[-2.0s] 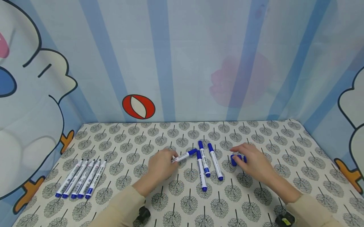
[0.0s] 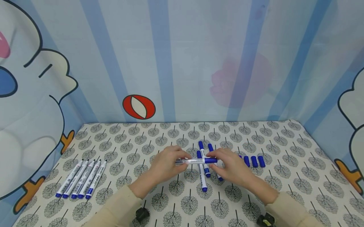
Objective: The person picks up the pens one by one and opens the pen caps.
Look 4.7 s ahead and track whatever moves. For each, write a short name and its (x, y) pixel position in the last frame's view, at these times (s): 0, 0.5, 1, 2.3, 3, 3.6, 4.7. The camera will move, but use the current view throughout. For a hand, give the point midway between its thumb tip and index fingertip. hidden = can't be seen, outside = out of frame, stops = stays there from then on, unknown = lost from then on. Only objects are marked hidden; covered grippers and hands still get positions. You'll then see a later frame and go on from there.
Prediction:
white marker pen: (193, 161) (195, 162) (194, 162) (184, 162) (160, 158) (147, 158) (131, 163)
blue pen cap: (211, 161) (213, 162) (212, 162) hidden (237, 158) (239, 155) (241, 156)
left hand: (189, 158) (190, 159) (189, 160) (178, 159) (156, 156) (146, 158) (131, 163)

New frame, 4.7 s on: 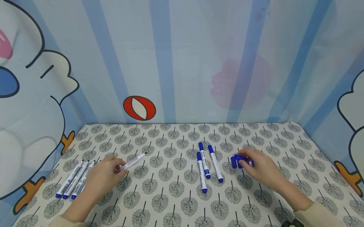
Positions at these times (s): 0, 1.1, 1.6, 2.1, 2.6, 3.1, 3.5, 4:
white marker pen: (131, 163) (118, 166) (113, 170) (111, 172) (109, 173) (107, 174) (107, 174) (108, 172)
left hand: (131, 164) (120, 169) (116, 173) (113, 176) (112, 175) (111, 176) (110, 176) (113, 173)

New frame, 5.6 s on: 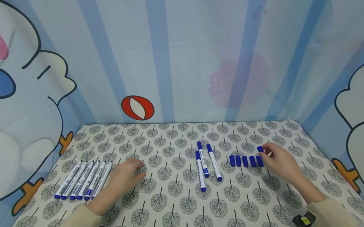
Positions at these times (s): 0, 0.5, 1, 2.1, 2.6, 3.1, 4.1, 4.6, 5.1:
blue pen cap: (260, 149) (266, 152) (267, 156) (266, 158) stops
white marker pen: (201, 175) (201, 175) (201, 175) (201, 175) (201, 175) (201, 175) (199, 172) (194, 163) (192, 164)
left hand: (148, 166) (157, 168) (168, 165) (186, 164) (191, 163) (196, 162) (197, 165) (191, 163) (188, 166)
right hand: (254, 148) (259, 149) (261, 155) (260, 155) (260, 154) (263, 150) (253, 146) (251, 147) (248, 148)

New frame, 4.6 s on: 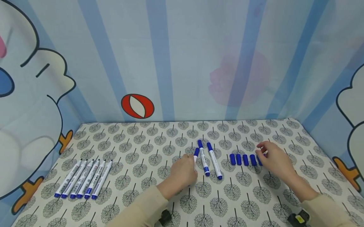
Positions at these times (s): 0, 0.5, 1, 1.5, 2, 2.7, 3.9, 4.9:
white marker pen: (195, 161) (193, 163) (189, 162) (185, 160) (182, 158) (184, 158) (192, 159) (192, 160)
blue pen cap: (197, 152) (198, 152) (197, 153) (196, 153) (195, 153) (198, 155) (209, 158) (209, 159)
left hand: (191, 162) (188, 165) (183, 164) (179, 159) (177, 157) (177, 156) (186, 155) (186, 157)
right hand: (251, 146) (248, 147) (245, 147) (239, 146) (230, 148) (219, 151) (203, 155) (202, 157)

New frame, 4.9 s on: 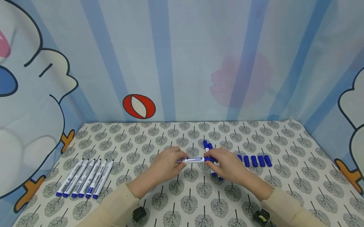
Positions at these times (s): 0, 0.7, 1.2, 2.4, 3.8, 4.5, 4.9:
white marker pen: (193, 160) (194, 161) (173, 152) (160, 157) (141, 160) (131, 164) (127, 166)
blue pen cap: (210, 160) (211, 161) (233, 154) (233, 157) (237, 155) (239, 155) (241, 155)
left hand: (187, 158) (186, 158) (168, 151) (155, 157) (139, 162) (131, 167) (127, 169)
right hand: (203, 158) (204, 158) (224, 152) (225, 153) (230, 153) (232, 152) (235, 152)

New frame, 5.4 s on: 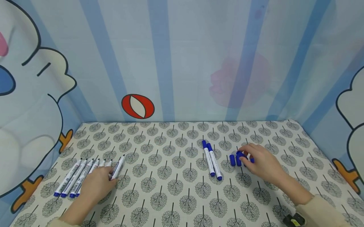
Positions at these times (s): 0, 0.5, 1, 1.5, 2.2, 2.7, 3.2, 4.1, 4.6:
white marker pen: (118, 168) (115, 171) (112, 173) (111, 174) (111, 175) (114, 168) stops
blue pen cap: (241, 154) (244, 154) (244, 154) (245, 154) (246, 154) (249, 152) (256, 149) (269, 149) (273, 152)
left hand: (120, 173) (118, 174) (116, 175) (115, 176) (116, 172) (128, 168) (142, 166) (168, 161) (179, 157)
right hand: (235, 152) (237, 152) (238, 152) (239, 152) (239, 152) (241, 151) (248, 148) (261, 146) (265, 150)

